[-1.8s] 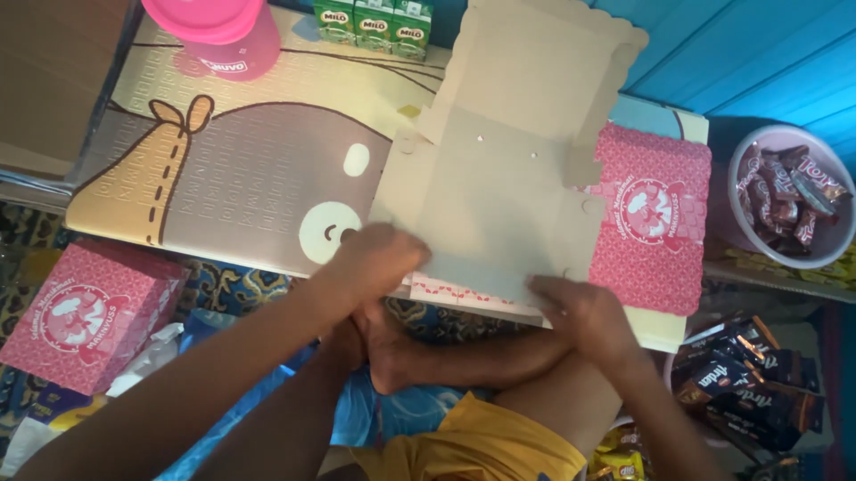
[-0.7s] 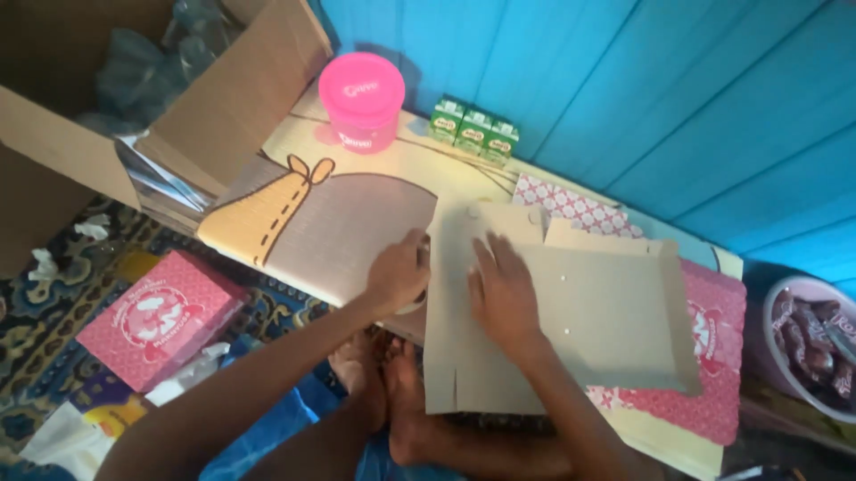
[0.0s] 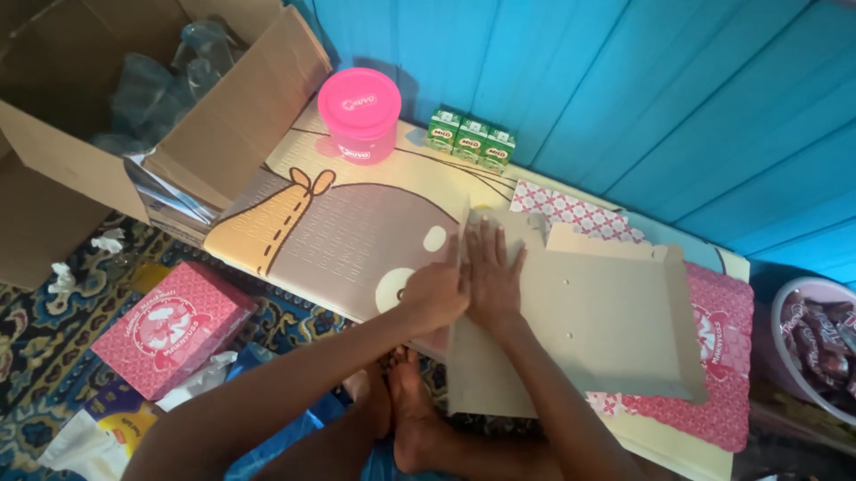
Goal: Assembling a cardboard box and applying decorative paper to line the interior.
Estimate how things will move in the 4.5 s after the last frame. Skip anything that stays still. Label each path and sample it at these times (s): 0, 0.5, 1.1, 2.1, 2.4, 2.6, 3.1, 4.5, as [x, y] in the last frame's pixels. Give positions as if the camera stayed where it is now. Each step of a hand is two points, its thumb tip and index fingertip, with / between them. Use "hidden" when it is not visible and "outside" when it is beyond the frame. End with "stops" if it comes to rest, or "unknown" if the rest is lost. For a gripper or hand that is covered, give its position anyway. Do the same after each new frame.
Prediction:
unfolded cardboard box with pink patterned outside: [564, 310] [566, 307] [565, 308] [566, 301] [567, 301] [565, 300] [567, 300] [570, 294]
left hand: [467, 278]/[458, 270] [482, 283]/[466, 283] [469, 278]/[461, 289] [479, 294]/[466, 307] [476, 298]/[466, 302] [480, 296]/[466, 288] [475, 304]/[468, 291] [465, 335]/[456, 293]
right hand: [466, 270]/[470, 231] [461, 271]/[466, 231] [466, 275]/[468, 230] [468, 298]/[472, 241] [472, 291]/[472, 236] [473, 283]/[472, 246] [477, 314]/[474, 250] [469, 283]/[477, 249]

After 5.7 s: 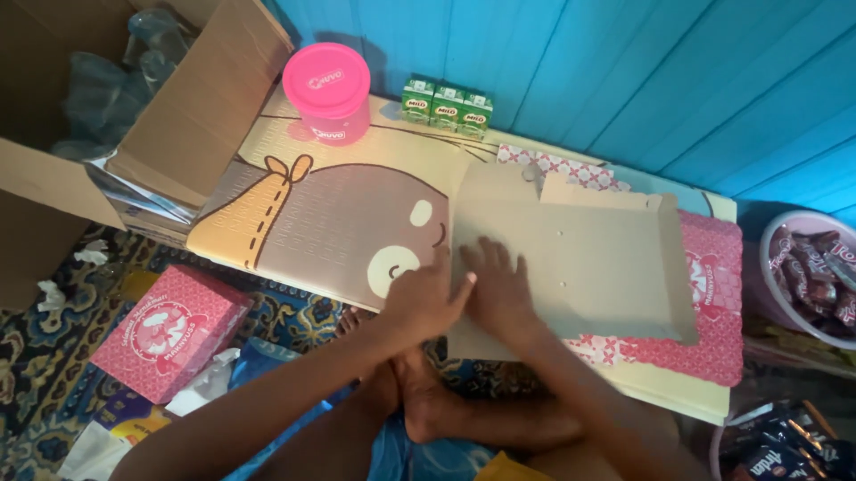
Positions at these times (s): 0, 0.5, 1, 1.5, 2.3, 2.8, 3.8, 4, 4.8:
left hand: [464, 276]/[442, 250] [474, 271]/[462, 219] [476, 266]/[467, 233] [477, 270]/[465, 237] [467, 274]/[453, 236] [471, 278]/[455, 236] [473, 269]/[453, 236] [481, 272]/[460, 235] [477, 297]/[458, 254]
right hand: [461, 290]/[465, 249] [468, 222]/[466, 194] [471, 228]/[463, 187] [470, 228]/[463, 193] [459, 270]/[454, 234] [458, 270]/[456, 231] [465, 281]/[466, 247] [470, 284]/[465, 250] [462, 307]/[466, 260]

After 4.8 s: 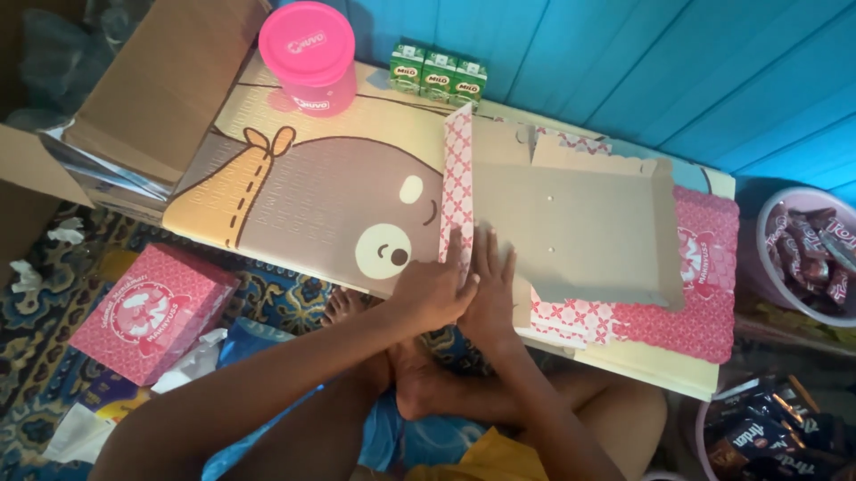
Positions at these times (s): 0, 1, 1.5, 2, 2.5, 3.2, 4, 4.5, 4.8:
unfolded cardboard box with pink patterned outside: [554, 226] [553, 229] [557, 230] [557, 234] [560, 235] [563, 246] [556, 238] stops
left hand: [471, 279]/[451, 234] [456, 229]/[438, 182] [480, 239]/[471, 177] [483, 236]/[477, 183] [453, 228]/[438, 193] [470, 244]/[459, 203] [459, 249]/[447, 206] [466, 244]/[456, 196] [479, 250]/[472, 206]
right hand: [456, 288]/[460, 240] [464, 191]/[471, 150] [454, 203]/[450, 163] [454, 207]/[449, 166] [454, 251]/[459, 216] [458, 270]/[461, 222] [452, 189]/[451, 153] [450, 193]/[454, 155] [457, 201]/[455, 160]

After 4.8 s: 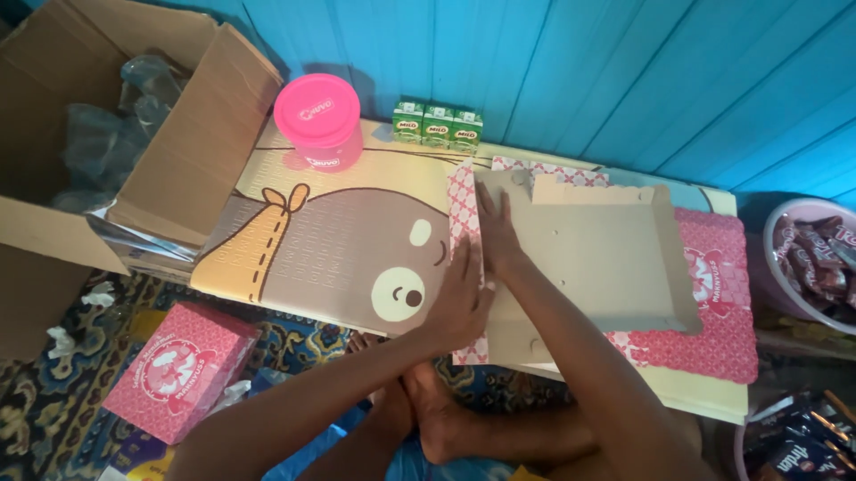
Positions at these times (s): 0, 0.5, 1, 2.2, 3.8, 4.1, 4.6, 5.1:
unfolded cardboard box with pink patterned outside: [564, 261] [562, 259] [562, 261] [569, 262] [582, 277] [593, 270] stops
left hand: [489, 283]/[478, 242] [474, 283]/[461, 241] [476, 288]/[461, 246] [476, 283]/[462, 237] [481, 335]/[486, 332] [490, 310]/[493, 313] [484, 301]/[483, 288] [485, 294]/[506, 239]
right hand: [464, 236]/[458, 197] [472, 329]/[468, 279] [467, 327]/[460, 281] [477, 323]/[470, 282] [535, 428]/[549, 386] [568, 398]/[560, 376] [570, 397]/[560, 366] [552, 377]/[552, 356]

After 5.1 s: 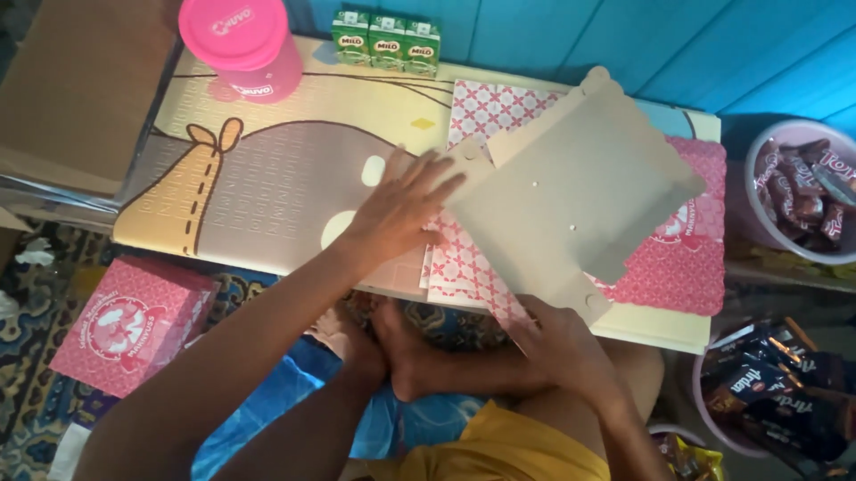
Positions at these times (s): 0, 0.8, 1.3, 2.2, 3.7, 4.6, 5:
left hand: [440, 241]/[461, 178] [435, 235]/[425, 190] [443, 215]/[436, 174] [449, 287]/[445, 235] [438, 209]/[407, 169] [457, 220]/[441, 159] [442, 227]/[417, 180]
right hand: [508, 326]/[510, 304] [473, 273]/[472, 238] [469, 260]/[475, 220] [466, 249]/[473, 213] [447, 159]/[450, 123] stops

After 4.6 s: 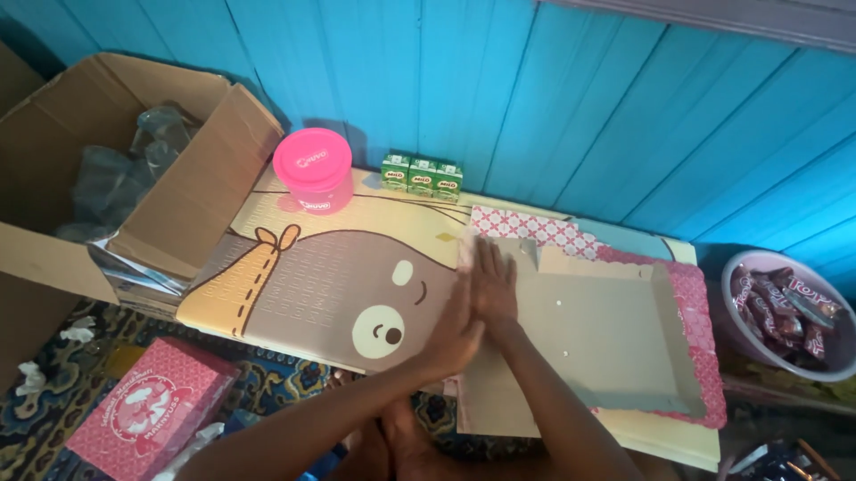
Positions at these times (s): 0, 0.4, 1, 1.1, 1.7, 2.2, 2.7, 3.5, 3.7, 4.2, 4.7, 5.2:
left hand: [478, 324]/[465, 273] [466, 330]/[445, 289] [467, 339]/[450, 295] [473, 340]/[456, 293] [470, 347]/[452, 304] [499, 362]/[484, 304] [503, 376]/[482, 324] [471, 324]/[475, 293] [466, 342]/[471, 301] [464, 386]/[459, 335] [444, 334]/[429, 281] [505, 343]/[505, 293]
right hand: [467, 274]/[466, 248] [470, 272]/[468, 246] [471, 282]/[468, 254] [470, 283]/[468, 254] [485, 314]/[480, 285] [474, 348]/[478, 308] [482, 346]/[478, 307] [488, 337]/[488, 303] [488, 337]/[487, 303] [476, 337]/[476, 303] [475, 332]/[474, 302] [470, 341]/[479, 303]

